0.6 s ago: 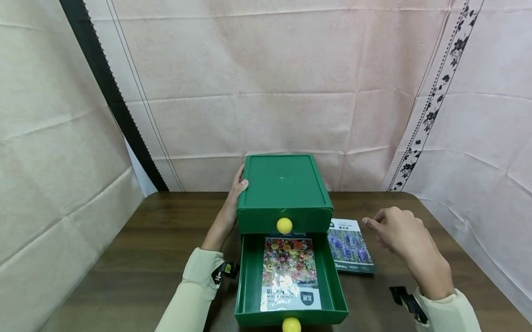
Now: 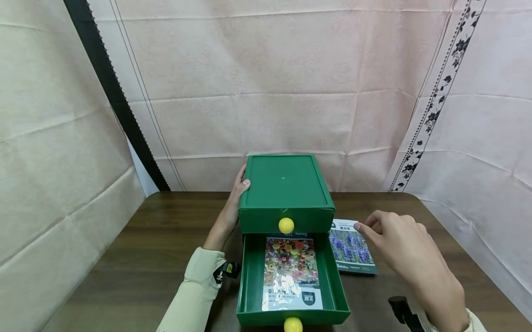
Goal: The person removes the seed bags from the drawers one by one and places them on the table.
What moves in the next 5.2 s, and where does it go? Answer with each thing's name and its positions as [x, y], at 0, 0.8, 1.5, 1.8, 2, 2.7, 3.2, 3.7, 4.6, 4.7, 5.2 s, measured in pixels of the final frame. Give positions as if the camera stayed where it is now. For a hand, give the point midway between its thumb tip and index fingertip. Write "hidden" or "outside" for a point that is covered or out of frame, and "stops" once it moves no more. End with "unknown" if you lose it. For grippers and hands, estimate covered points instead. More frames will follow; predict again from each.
right hand: [359, 230] [326, 253] [307, 290] [302, 292] [302, 293] [302, 289] [301, 286] [300, 282] [303, 271] [304, 268] [307, 258]

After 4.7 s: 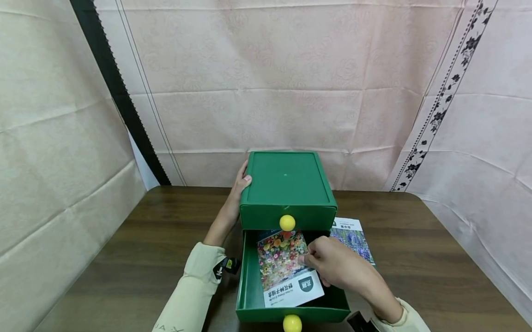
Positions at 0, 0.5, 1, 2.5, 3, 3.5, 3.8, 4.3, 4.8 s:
mixed-flower seed bag: [288, 267] [289, 265] [294, 265] [315, 283] [324, 286] [328, 259] [335, 245] [348, 209] [357, 198]
right hand: [304, 267] [307, 257] [310, 257] [331, 258] [342, 258] [346, 238] [352, 226] [363, 200] [370, 196]

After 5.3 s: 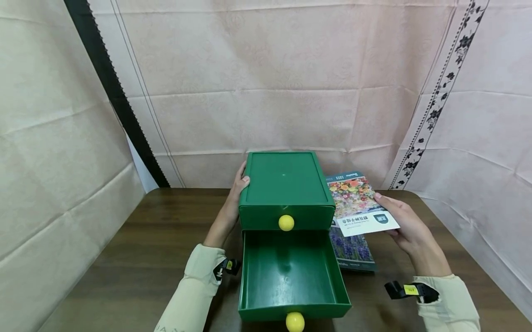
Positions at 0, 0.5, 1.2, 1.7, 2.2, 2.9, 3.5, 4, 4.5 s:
mixed-flower seed bag: [358, 203] [355, 216] [352, 230] [351, 237] stops
right hand: [372, 197] [363, 210] [361, 229] [366, 243] [365, 245] [361, 224] [352, 217] [338, 232] [326, 248]

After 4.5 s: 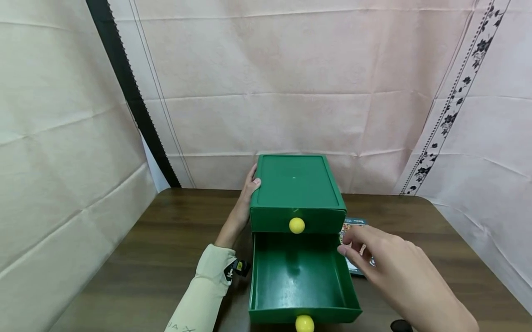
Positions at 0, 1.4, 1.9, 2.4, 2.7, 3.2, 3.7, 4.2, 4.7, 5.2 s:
green drawer with yellow knob: [303, 279] [301, 279] [302, 275] [302, 271] [300, 264] [298, 254] [298, 252] [297, 250] [297, 247] [296, 244]
right hand: [338, 251] outside unknown

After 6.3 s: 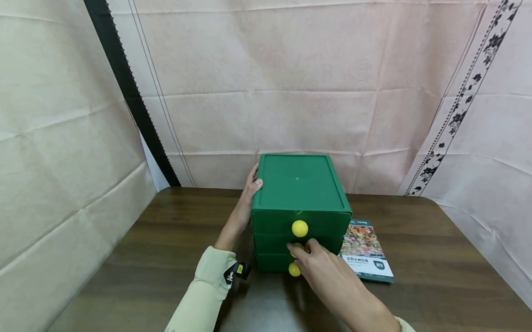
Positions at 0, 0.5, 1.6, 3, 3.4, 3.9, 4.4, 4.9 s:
right hand: [290, 259] [289, 258] [289, 261] [292, 253] [294, 237] [292, 235] [292, 236] [292, 240]

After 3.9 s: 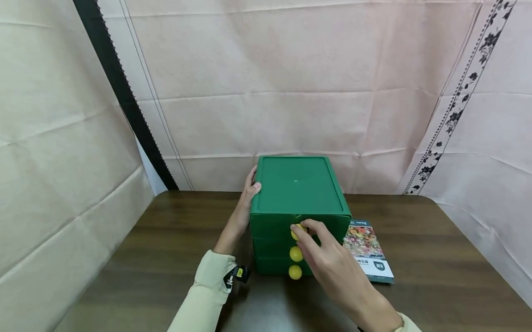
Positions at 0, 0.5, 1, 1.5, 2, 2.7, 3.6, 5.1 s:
green drawer with yellow knob: [299, 227] [300, 229] [300, 231] [301, 233] [300, 236] [301, 242] [302, 246] [306, 258]
right hand: [292, 239] [293, 240] [292, 244] [292, 250] [293, 263] [294, 277] [293, 298] [293, 327]

